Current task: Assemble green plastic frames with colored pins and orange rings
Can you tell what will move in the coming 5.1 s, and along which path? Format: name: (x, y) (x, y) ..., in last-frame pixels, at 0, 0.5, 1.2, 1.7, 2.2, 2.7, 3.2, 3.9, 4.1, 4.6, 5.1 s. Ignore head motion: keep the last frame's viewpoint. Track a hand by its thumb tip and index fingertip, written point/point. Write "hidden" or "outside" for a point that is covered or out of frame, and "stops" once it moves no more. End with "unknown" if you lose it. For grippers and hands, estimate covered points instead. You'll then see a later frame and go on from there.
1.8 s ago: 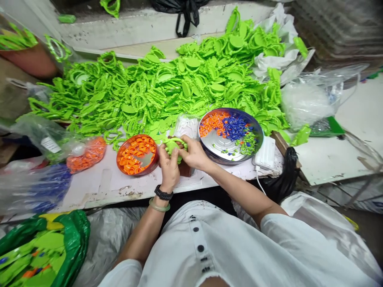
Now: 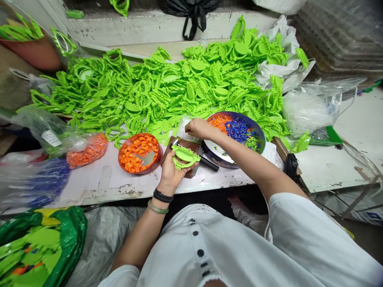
green plastic frame: (185, 156) (181, 156) (190, 156) (201, 156) (202, 156) (202, 157) (199, 156) (197, 152) stops
left hand: (176, 150)/(184, 146) (173, 151)/(173, 141) (183, 151)/(185, 142) (194, 151)/(199, 144) (197, 151)/(201, 145) (203, 148)/(200, 146) (199, 146)/(196, 146) (201, 145)/(195, 142) (201, 146)/(194, 143) stops
right hand: (192, 133)/(189, 134) (174, 142)/(171, 142) (224, 142)/(221, 143) (218, 140)/(218, 142) (202, 143)/(202, 145) (202, 147)/(199, 148) (229, 149)/(227, 148) (202, 144)/(205, 143) (208, 140)/(210, 141) (225, 135)/(225, 136) (212, 138)/(209, 134)

